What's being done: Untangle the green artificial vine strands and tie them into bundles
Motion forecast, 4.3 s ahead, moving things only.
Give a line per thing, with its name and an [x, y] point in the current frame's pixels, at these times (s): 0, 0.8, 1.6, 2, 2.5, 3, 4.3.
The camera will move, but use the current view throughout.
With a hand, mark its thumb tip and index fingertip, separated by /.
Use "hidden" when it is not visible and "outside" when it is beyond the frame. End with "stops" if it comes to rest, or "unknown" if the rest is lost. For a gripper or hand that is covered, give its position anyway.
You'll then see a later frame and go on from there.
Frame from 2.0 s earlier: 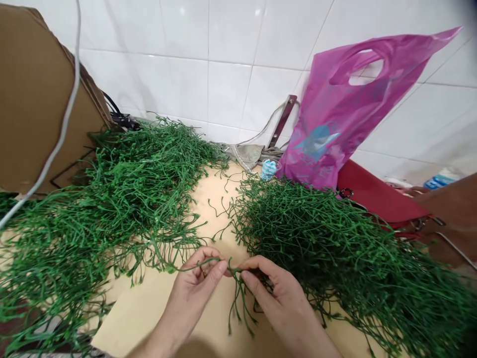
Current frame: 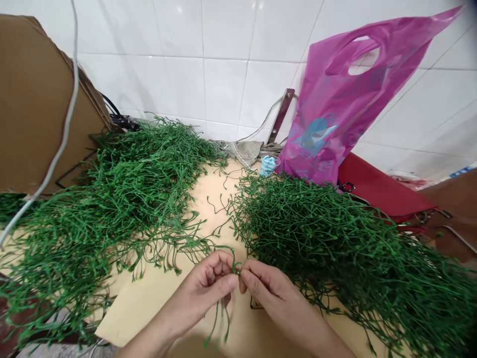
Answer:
green artificial vine sprig: [234, 271] [214, 258] [215, 263] [221, 258] [226, 262] [231, 263] [223, 257]
left hand: [239, 276]/[235, 278] [209, 238]/[213, 244] [213, 242]/[219, 243] [217, 250]/[220, 252] [227, 256]/[223, 259] [231, 259]/[230, 262] [219, 245]/[215, 254]
right hand: [239, 272]/[249, 298] [301, 238]/[297, 225] [241, 264]/[230, 251] [290, 241]/[289, 233] [236, 271]/[230, 270] [242, 267]/[233, 272] [280, 263]/[276, 269]

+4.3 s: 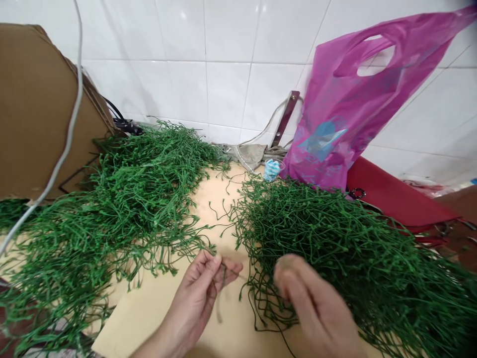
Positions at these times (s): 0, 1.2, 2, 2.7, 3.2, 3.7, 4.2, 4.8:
green artificial vine sprig: [223, 268] [210, 311] [199, 335] outside [237, 322] hidden hidden hidden
tangled bunch of green artificial vines: hidden hidden hidden [188, 246] [188, 246] [203, 240] [206, 182] [281, 135]
left hand: [219, 256]/[215, 265] [246, 330]/outside unknown
right hand: [285, 278]/[279, 284] [268, 298]/[260, 308] [218, 246]/[198, 230] [205, 332]/[185, 316] [240, 328]/[225, 327] [187, 344]/[172, 341] [226, 238]/[217, 229] [274, 151]/[268, 163]

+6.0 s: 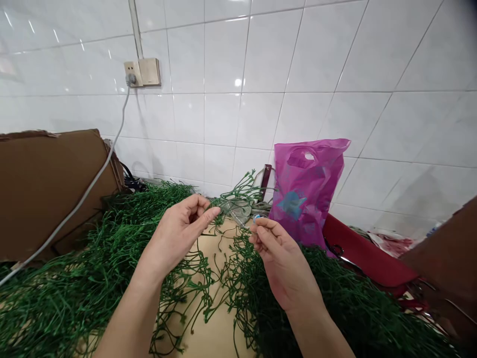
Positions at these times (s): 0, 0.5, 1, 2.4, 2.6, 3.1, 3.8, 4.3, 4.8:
tangled bunch of green artificial vines: [235, 204] [245, 225] [229, 234] [236, 236] [240, 245] [242, 251] [246, 236] [246, 238] [249, 239]
left hand: [222, 208]/[210, 220] [231, 221]/[227, 237] [226, 210]/[224, 222] [232, 215]/[218, 232] [241, 222]/[229, 239] [233, 258]/[222, 252] [243, 220]/[240, 234] [245, 230]/[242, 235] [247, 235]/[247, 243]
right hand: [256, 222]/[257, 221] [244, 232]/[246, 229] [237, 266]/[234, 269] [294, 213]/[279, 216] [293, 220]/[283, 219] [257, 237]/[253, 244] [281, 225]/[279, 219] [297, 219]/[295, 217] [261, 240]/[256, 241]

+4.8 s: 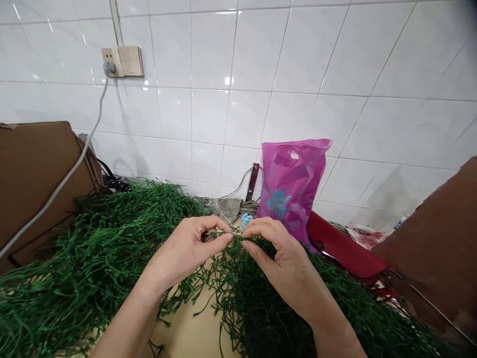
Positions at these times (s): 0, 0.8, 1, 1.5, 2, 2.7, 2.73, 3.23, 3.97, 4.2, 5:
tangled bunch of green artificial vines: [234, 241] [235, 249] [231, 249] [242, 257] [236, 252] [233, 251] [234, 251] [237, 253] [234, 249] stops
left hand: [232, 236]/[232, 244] [238, 237]/[228, 254] [237, 237]/[228, 255] [241, 238]/[230, 257] [242, 240]/[234, 252] [241, 243]/[236, 254] [242, 243]/[237, 254] [244, 236]/[236, 251] [243, 238]/[234, 251] [248, 240]/[237, 253] [240, 230]/[237, 233]
right hand: [246, 241]/[241, 242] [268, 239]/[265, 232] [244, 242]/[236, 242] [285, 232]/[278, 232] [245, 236]/[243, 243] [249, 242]/[246, 243] [251, 242]/[246, 242] [297, 238]/[292, 237] [245, 241]/[247, 241] [252, 243]/[260, 242] [271, 241]/[268, 227]

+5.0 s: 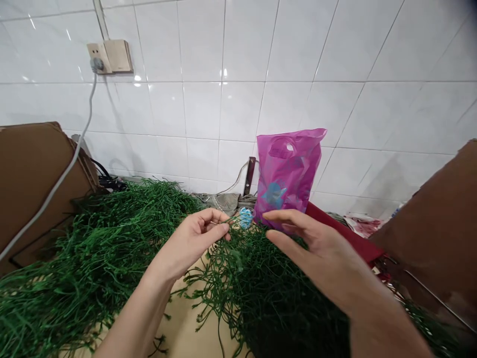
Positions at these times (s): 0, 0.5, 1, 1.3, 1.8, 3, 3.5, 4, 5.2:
tangled bunch of green artificial vines: [228, 244] [228, 245] [231, 241] [229, 245] [230, 240] [236, 234] [238, 236] [240, 235] [242, 233]
left hand: [234, 223]/[231, 227] [235, 230]/[231, 231] [234, 226]/[229, 239] [238, 231]/[229, 243] [239, 223]/[231, 237] [237, 225]/[231, 231] [239, 230]/[233, 239] [240, 229]/[235, 238] [247, 230]/[234, 241]
right hand: [264, 232]/[262, 219] [235, 232]/[233, 235] [247, 227]/[245, 230] [276, 216]/[274, 220] [239, 232]/[233, 231] [239, 226]/[239, 223] [247, 227]/[244, 227] [245, 222]/[242, 225] [250, 226]/[241, 237]

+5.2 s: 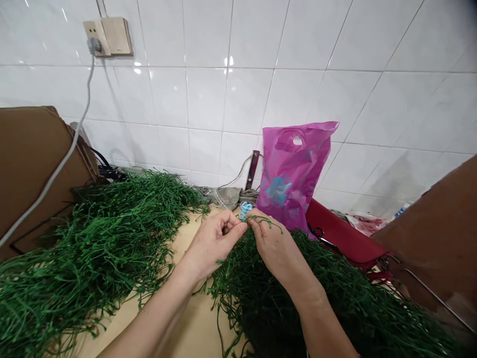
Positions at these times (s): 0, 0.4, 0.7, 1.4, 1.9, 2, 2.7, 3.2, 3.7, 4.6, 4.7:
tangled bunch of green artificial vines: [244, 227] [243, 239] [221, 235] [237, 229] [243, 224] [242, 224] [306, 281] [250, 228] [223, 259] [233, 225] [233, 225]
left hand: [250, 224]/[237, 235] [241, 214]/[223, 228] [228, 201]/[217, 214] [242, 223]/[235, 234] [246, 222]/[232, 235] [245, 221]/[233, 234] [291, 263]/[284, 275] [261, 226]/[249, 244] [236, 216]/[222, 237] [239, 206]/[241, 216] [236, 204]/[241, 214]
right hand: [253, 220]/[243, 231] [286, 223]/[280, 236] [315, 235]/[305, 229] [248, 220]/[242, 223] [251, 213]/[246, 218] [252, 216]/[247, 222] [294, 216]/[289, 223] [253, 224]/[248, 231] [290, 221]/[287, 250] [239, 222]/[237, 228] [242, 220]/[242, 229]

